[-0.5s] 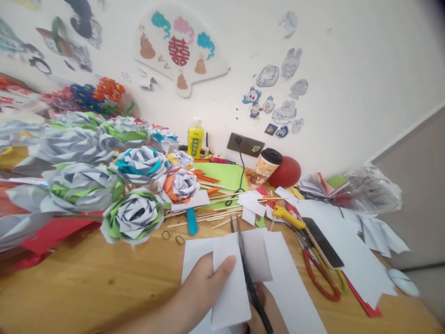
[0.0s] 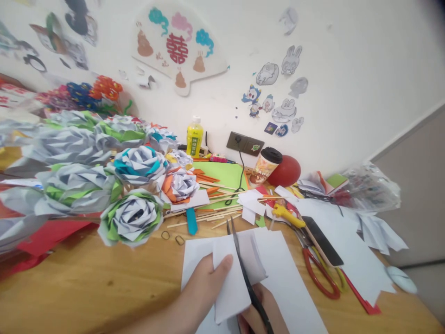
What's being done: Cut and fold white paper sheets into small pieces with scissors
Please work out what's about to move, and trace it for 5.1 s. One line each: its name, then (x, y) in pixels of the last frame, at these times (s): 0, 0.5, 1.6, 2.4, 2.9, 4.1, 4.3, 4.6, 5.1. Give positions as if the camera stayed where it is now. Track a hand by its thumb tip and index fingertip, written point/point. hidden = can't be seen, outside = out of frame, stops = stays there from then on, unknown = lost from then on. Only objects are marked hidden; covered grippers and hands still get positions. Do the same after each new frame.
black-handled scissors: (245, 276) (248, 277) (295, 269) (298, 268) stops
folded white paper stack: (230, 279) (233, 283) (213, 251) (209, 243) (210, 239) (204, 224) (205, 230) (211, 242) (210, 240)
folded white paper offcut: (252, 257) (256, 259) (253, 235) (253, 235) (239, 229) (253, 206) (241, 218) (237, 218) (233, 224)
left hand: (235, 254)/(236, 263) (237, 257)/(237, 274) (220, 232)/(226, 245) (216, 226)/(223, 239) (217, 228)/(219, 223) (216, 224)/(213, 235) (217, 224)/(216, 229) (226, 230)/(227, 234) unknown
right hand: (230, 287)/(246, 325) (226, 279)/(235, 319) (300, 276)/(297, 276) (245, 203)/(246, 202) (245, 217)/(233, 214) (257, 203)/(250, 202) (246, 214)/(240, 213) (239, 221)/(235, 230) (236, 227)/(232, 238)

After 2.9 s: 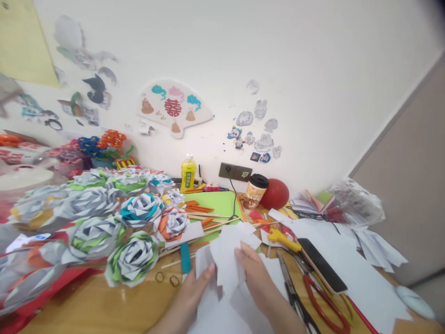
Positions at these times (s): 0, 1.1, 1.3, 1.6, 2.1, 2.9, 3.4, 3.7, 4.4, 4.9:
folded white paper stack: (206, 276) (200, 259) (200, 266) (207, 278) (205, 277) (202, 274) (194, 258) (197, 257) (200, 272) (201, 271)
folded white paper offcut: (228, 260) (243, 235) (230, 249) (226, 249) (223, 255) (244, 244) hidden hidden hidden hidden
left hand: (212, 263)/(215, 257) (211, 258)/(209, 271) (212, 258)/(212, 263) (220, 263)/(222, 268) unknown
right hand: (237, 247)/(227, 245) (250, 231)/(244, 231) (239, 244)/(234, 243) (232, 252)/(230, 263) (229, 259)/(227, 272) (257, 245)/(251, 253) (233, 270)/(237, 264) (247, 267)/(240, 270) (249, 258)/(242, 245) (254, 244)/(248, 238)

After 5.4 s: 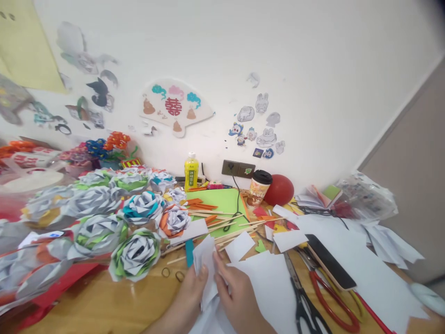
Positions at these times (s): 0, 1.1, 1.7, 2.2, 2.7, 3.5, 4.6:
folded white paper stack: (207, 267) (202, 265) (218, 287) (236, 256) (228, 266) (240, 274) (195, 233)
narrow white paper piece: (191, 230) (191, 230) (191, 230) (201, 227) hidden hidden hidden
left hand: (207, 259)/(213, 250) (211, 254)/(216, 249) (229, 295)/(234, 303) (202, 236)/(200, 218) (222, 245)/(229, 251) (236, 292)/(249, 271) (190, 245)/(197, 248)
right hand: (219, 277)/(213, 253) (213, 297)/(206, 279) (220, 299)/(214, 286) (249, 246)/(247, 237) (242, 262)/(239, 253) (241, 257)/(246, 271) (249, 249)/(246, 248)

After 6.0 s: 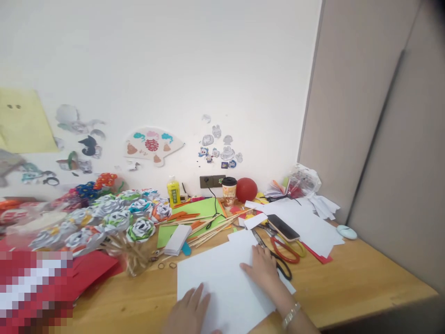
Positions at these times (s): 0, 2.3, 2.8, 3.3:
large white paper sheet: (224, 288) (223, 210) stops
long white paper strip: (243, 238) (215, 251) (214, 249) (230, 246)
white paper rectangle: (255, 221) (245, 220) hidden hidden
left hand: (213, 331)/(209, 296) (210, 246)/(212, 245) (215, 250)/(220, 242) (206, 239)/(213, 247)
right hand: (245, 264)/(251, 251) (257, 220)/(250, 217) (223, 245)/(214, 234) (243, 221)/(243, 220)

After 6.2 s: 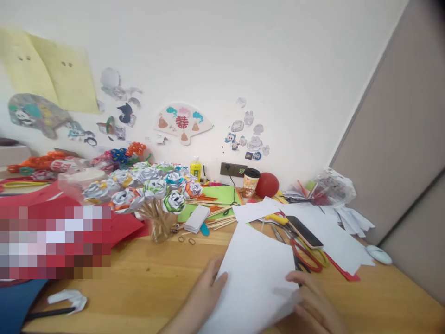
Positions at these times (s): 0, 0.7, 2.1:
large white paper sheet: (254, 278) (234, 260) (234, 264)
left hand: (225, 277)/(228, 263) outside/(241, 289) outside/(226, 297)
right hand: (297, 304)/(293, 304) (248, 247)/(248, 253) (246, 245)/(249, 248)

